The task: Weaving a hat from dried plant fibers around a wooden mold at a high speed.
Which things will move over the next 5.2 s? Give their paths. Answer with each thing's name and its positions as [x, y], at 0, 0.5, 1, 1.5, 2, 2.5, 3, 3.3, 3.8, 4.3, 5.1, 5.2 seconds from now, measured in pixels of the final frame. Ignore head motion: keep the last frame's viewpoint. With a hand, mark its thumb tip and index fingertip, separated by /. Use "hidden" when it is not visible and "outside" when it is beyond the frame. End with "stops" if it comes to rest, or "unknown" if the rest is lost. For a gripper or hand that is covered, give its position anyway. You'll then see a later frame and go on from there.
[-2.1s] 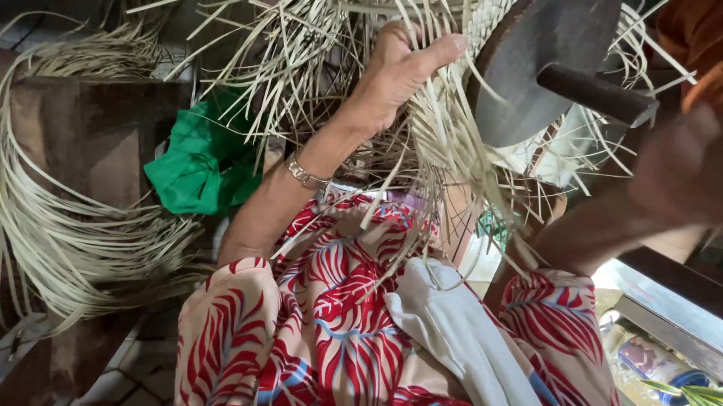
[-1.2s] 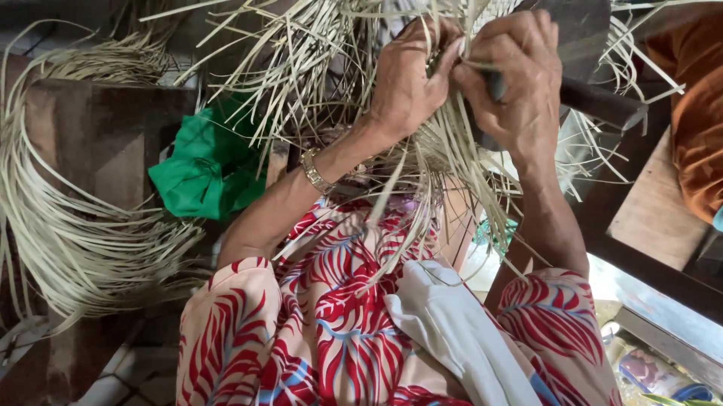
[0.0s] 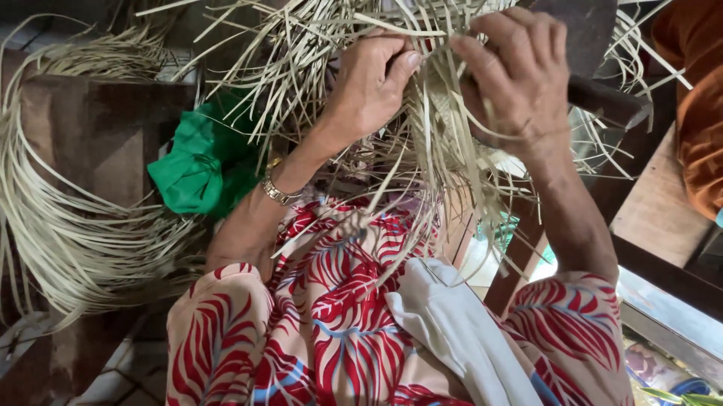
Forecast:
partly woven straw hat: [443, 77] [431, 81] [431, 81] [434, 80] [434, 80] [438, 79] [444, 78] [454, 82] [449, 79] [458, 79] stops
left hand: [411, 60]/[410, 76] [385, 71]/[403, 59] [407, 62]/[414, 49] [429, 61]/[428, 52] [422, 49]/[429, 65] [431, 48]/[439, 60] [438, 49]/[437, 63] [428, 64]/outside [457, 35]/[457, 45] [447, 40]/[449, 45] [453, 56]/outside [455, 41]/[474, 28]
right hand: [461, 49]/[461, 32] [412, 48]/[426, 22] [412, 61]/[418, 36] [423, 85]/[431, 68] [438, 54]/[446, 58] [436, 58]/[454, 49] [446, 48]/[467, 43] [469, 7]/[461, 27] [451, 49]/[470, 56] [471, 25]/[480, 16] [488, 17]/outside [487, 5]/outside

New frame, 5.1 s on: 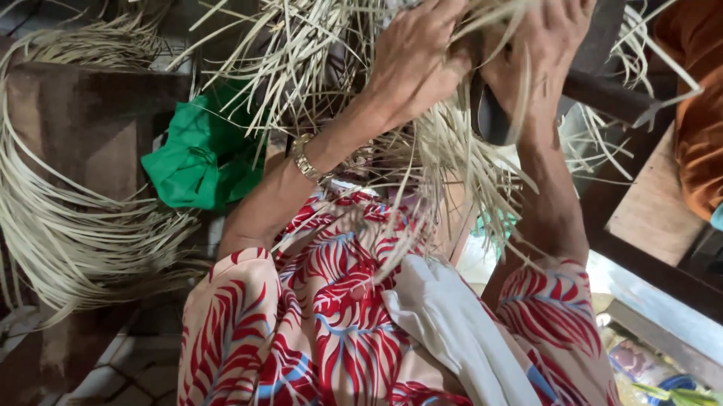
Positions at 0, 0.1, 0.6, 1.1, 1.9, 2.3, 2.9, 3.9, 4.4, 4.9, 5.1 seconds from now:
partly woven straw hat: [465, 81] [465, 80] [464, 82] [459, 65] [436, 69] [438, 75] [442, 62] [465, 63] [471, 60] [473, 53] [471, 59]
left hand: [455, 54]/outside [458, 39]/[478, 26] [463, 39]/[481, 16] [468, 38]/[443, 55] [433, 57]/[427, 30] [425, 44]/[427, 54] [429, 45]/[439, 45] [456, 45]/[457, 47] [452, 35]/[458, 46] [447, 19]/[464, 20] [452, 32]/[461, 24]
right hand: [493, 14]/outside [492, 2]/outside [489, 36]/[487, 10] [412, 191]/[405, 132] [430, 31]/[440, 34] [429, 67]/[437, 46] [440, 37]/[453, 45] [454, 51]/[468, 53] [475, 35]/[478, 41] [480, 43]/[492, 44] [478, 6]/[496, 13]

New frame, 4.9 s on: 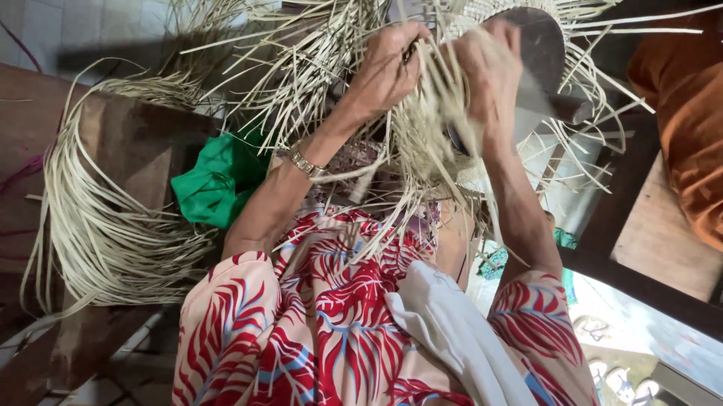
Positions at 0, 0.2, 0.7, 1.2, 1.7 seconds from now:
left hand: [421, 47]/[434, 47] [427, 58]/[433, 51] [447, 61]/[431, 46] [424, 46]/[427, 39] [414, 66]/[394, 76]
right hand: [445, 60]/[455, 60] [435, 27]/[451, 33] [511, 76]/[499, 84] [434, 47]/[446, 49] [459, 66]/[451, 69]

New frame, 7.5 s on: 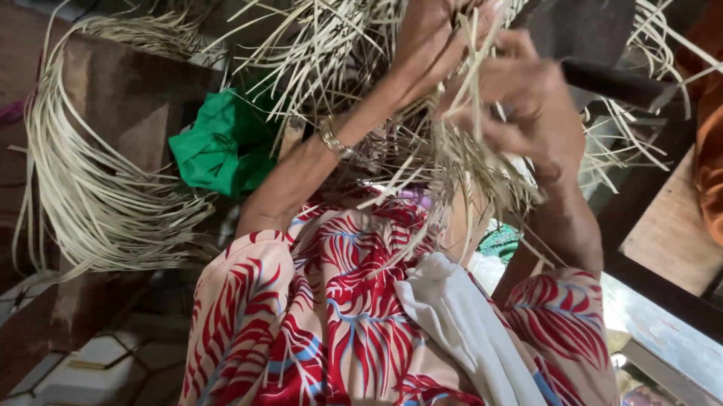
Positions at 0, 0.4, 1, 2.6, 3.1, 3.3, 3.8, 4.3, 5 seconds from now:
partly woven straw hat: [480, 51] [456, 69] [457, 71] [499, 126] [499, 126] [476, 56] [452, 44] [450, 44] [463, 38]
right hand: [480, 111]/[464, 124] [429, 157]/[428, 150] [444, 140]/[437, 139] [686, 94]/[690, 102] [681, 85]/[679, 91] [664, 22]/[682, 14] [494, 19]/[485, 29] [486, 9]/[489, 26] [505, 26]/outside

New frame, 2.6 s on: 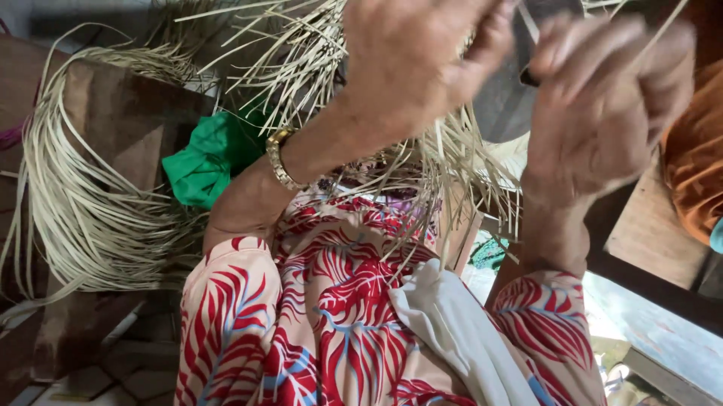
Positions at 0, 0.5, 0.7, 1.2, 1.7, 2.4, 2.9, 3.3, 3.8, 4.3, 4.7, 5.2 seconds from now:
partly woven straw hat: [463, 118] [463, 118] [438, 60] [418, 53] [417, 53] [428, 49] [419, 50] [422, 55] [425, 55] [421, 51] [426, 52] [433, 53]
right hand: [610, 79]/[616, 87] [634, 93]/[633, 99] [611, 40]/[625, 32] [458, 37]/[451, 47] [451, 30]/[455, 44] [469, 44]/outside [418, 59]/[423, 48] [421, 29]/[431, 16] [433, 31]/[436, 33] [421, 44]/[433, 31] [436, 22]/[439, 21] [444, 10]/[448, 12]

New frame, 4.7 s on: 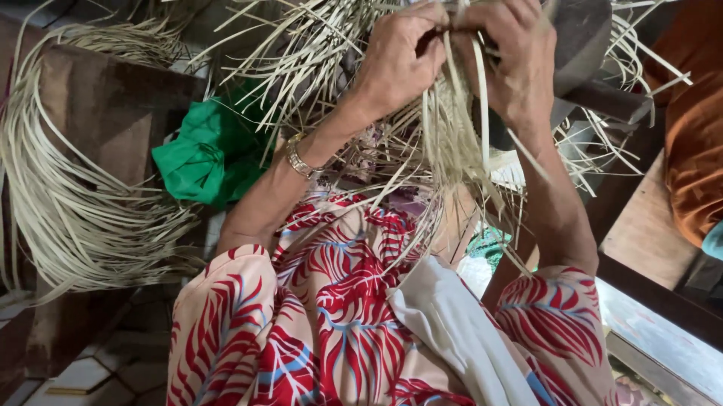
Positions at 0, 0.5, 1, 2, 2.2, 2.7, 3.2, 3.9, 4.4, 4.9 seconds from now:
partly woven straw hat: [454, 73] [460, 71] [464, 73] [469, 70] [466, 68] [463, 57] [464, 65] [452, 64] stops
left hand: [441, 38]/[453, 38] [452, 32]/[462, 35] [449, 40]/[462, 35] [477, 23]/[462, 44] [468, 22]/[446, 44] [465, 15]/[468, 28] [486, 35]/[454, 39] [418, 43]/[397, 69] unknown
right hand: [459, 25]/[463, 24] [468, 11]/[471, 12] [480, 5]/[474, 17] [513, 36]/[511, 37] [471, 104]/[470, 97] [423, 120]/[423, 121] [481, 75]/[473, 84] [404, 139]/[407, 140] stops

